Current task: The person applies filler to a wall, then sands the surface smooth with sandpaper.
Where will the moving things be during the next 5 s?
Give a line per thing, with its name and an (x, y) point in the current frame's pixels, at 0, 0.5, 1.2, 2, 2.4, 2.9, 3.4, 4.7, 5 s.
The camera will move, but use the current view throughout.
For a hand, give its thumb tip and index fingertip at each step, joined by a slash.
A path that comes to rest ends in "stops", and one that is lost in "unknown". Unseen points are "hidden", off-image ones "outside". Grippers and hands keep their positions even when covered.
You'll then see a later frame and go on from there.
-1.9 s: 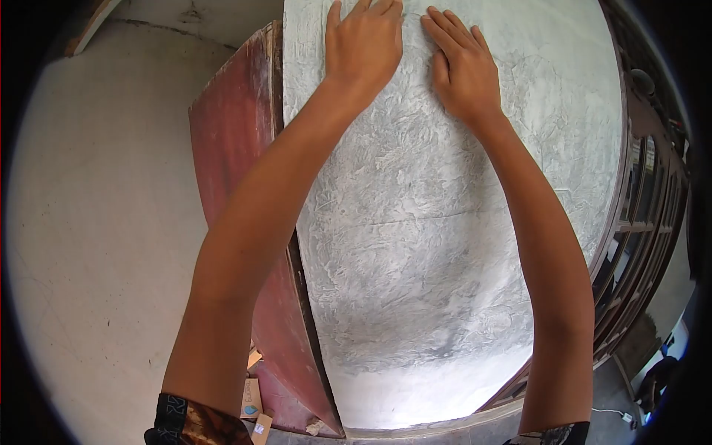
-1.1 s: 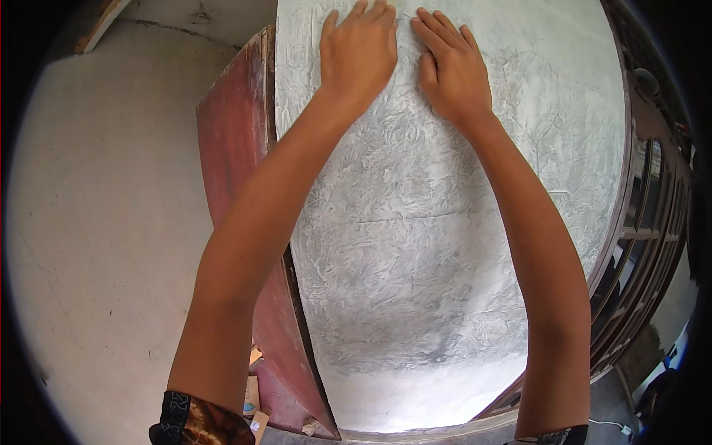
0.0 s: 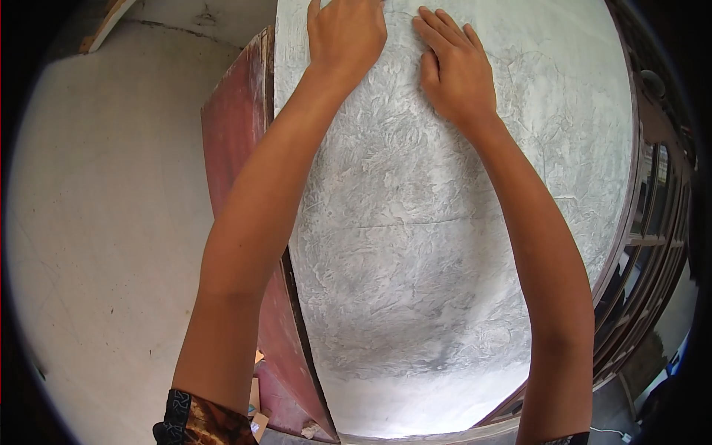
pale sandpaper sheet: (378, 19) (377, 27) (381, 4) (377, 7) (378, 8) (393, 36) (382, 18) hidden outside
left hand: (372, 2)/outside (387, 53)/(384, 42) (374, 7)/outside (384, 37)/(382, 24) (381, 16)/(376, 8) (396, 65)/(399, 45) (388, 39)/(388, 23) (380, 19)/(378, 7) (380, 14)/(377, 3)

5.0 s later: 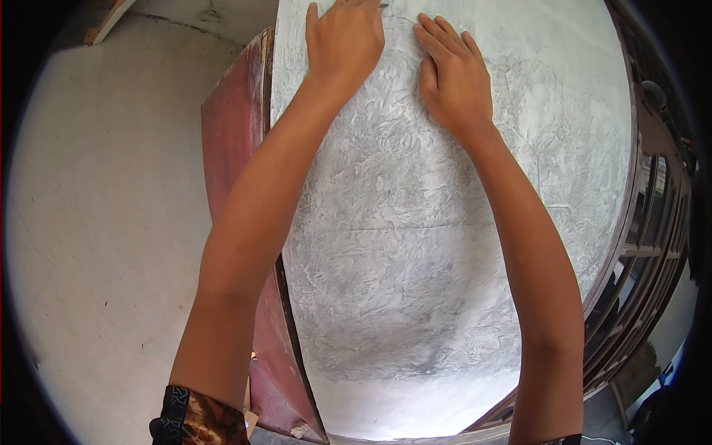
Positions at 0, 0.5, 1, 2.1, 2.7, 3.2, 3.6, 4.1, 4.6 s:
pale sandpaper sheet: (383, 3) (377, 12) (384, 34) (384, 30) (393, 5) (384, 29) (390, 35) (392, 31) (388, 10)
left hand: (379, 18)/(377, 7) (387, 32)/(387, 17) (389, 71)/(390, 52) (390, 63)/(392, 43) (390, 32)/(387, 19) (388, 51)/(389, 31) (394, 57)/(394, 37) (396, 56)/(396, 40) (385, 31)/(384, 15)

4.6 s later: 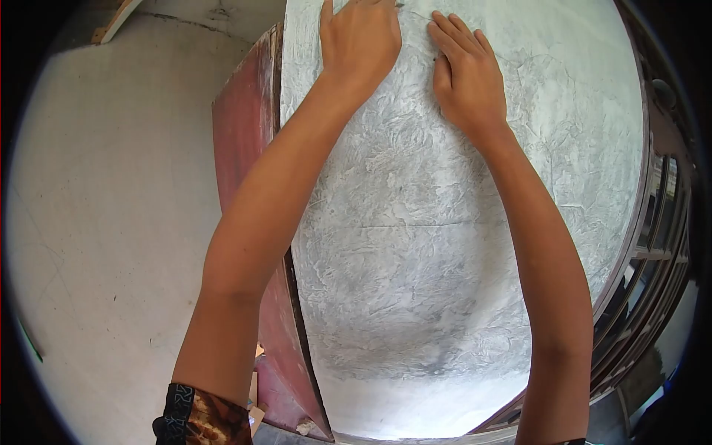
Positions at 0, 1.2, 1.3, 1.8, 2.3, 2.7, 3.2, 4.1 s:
pale sandpaper sheet: (397, 4) (414, 28) (413, 22) (387, 32) (393, 8) (399, 5) (401, 15) (404, 35)
left hand: (395, 25)/(393, 10) (406, 35)/(408, 16) (401, 25)/(402, 8) (348, 24)/outside stops
right hand: (447, 54)/(430, 23) (425, 43)/(413, 10) (419, 39)/outside (381, 54)/(383, 33) (390, 28)/(395, 15) (401, 22)/(403, 7) (406, 10)/(406, 6) (393, 56)/(396, 43)

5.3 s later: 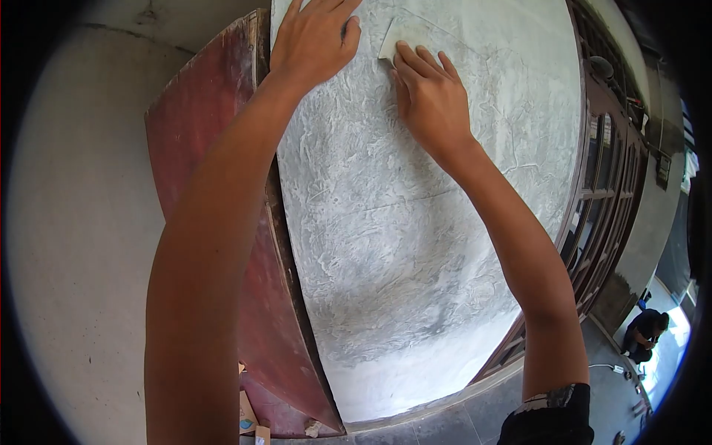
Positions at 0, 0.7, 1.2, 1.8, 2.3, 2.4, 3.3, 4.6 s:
pale sandpaper sheet: (403, 40) (399, 16) (407, 29) (393, 3) (411, 43) (395, 8) hidden (399, 41)
right hand: (392, 53)/(394, 45) (391, 38)/(390, 30) (399, 46)/(398, 39) (396, 15)/(394, 13) (403, 59)/(403, 52) (398, 32)/(398, 24) (400, 1)/(400, 2) (394, 59)/(394, 47)

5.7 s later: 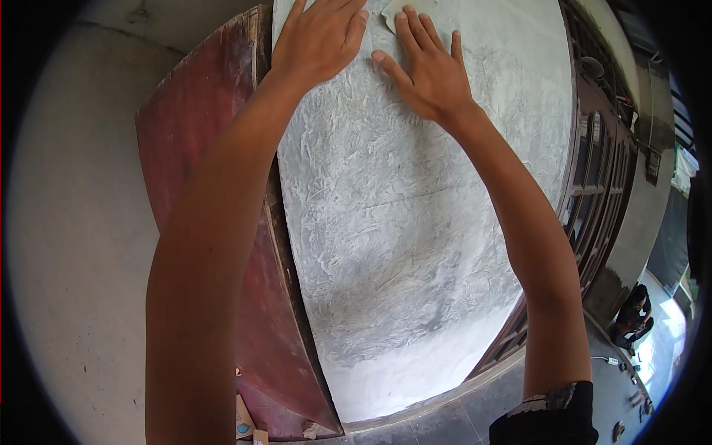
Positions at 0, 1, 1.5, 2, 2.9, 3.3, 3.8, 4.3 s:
pale sandpaper sheet: (402, 14) (397, 3) (394, 8) (409, 41) (396, 12) (398, 2) (390, 4) (403, 15)
right hand: (372, 54)/(403, 10) (381, 35)/outside (379, 42)/(397, 6) (374, 76)/(400, 32) (378, 45)/(400, 10) (381, 35)/(402, 7) (373, 30)/(397, 1) (394, 25)/(412, 0)

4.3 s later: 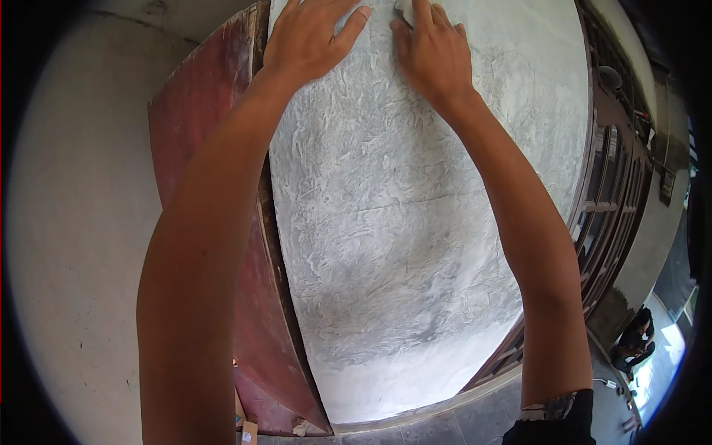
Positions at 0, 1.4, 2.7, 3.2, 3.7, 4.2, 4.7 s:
pale sandpaper sheet: (406, 11) hidden (405, 13) (414, 25) (410, 14) (405, 4) (404, 37)
right hand: (396, 21)/outside (404, 8)/(405, 1) (399, 24)/(396, 12) (404, 40)/(404, 25) outside (400, 22)/(400, 10) (391, 49)/(392, 32)

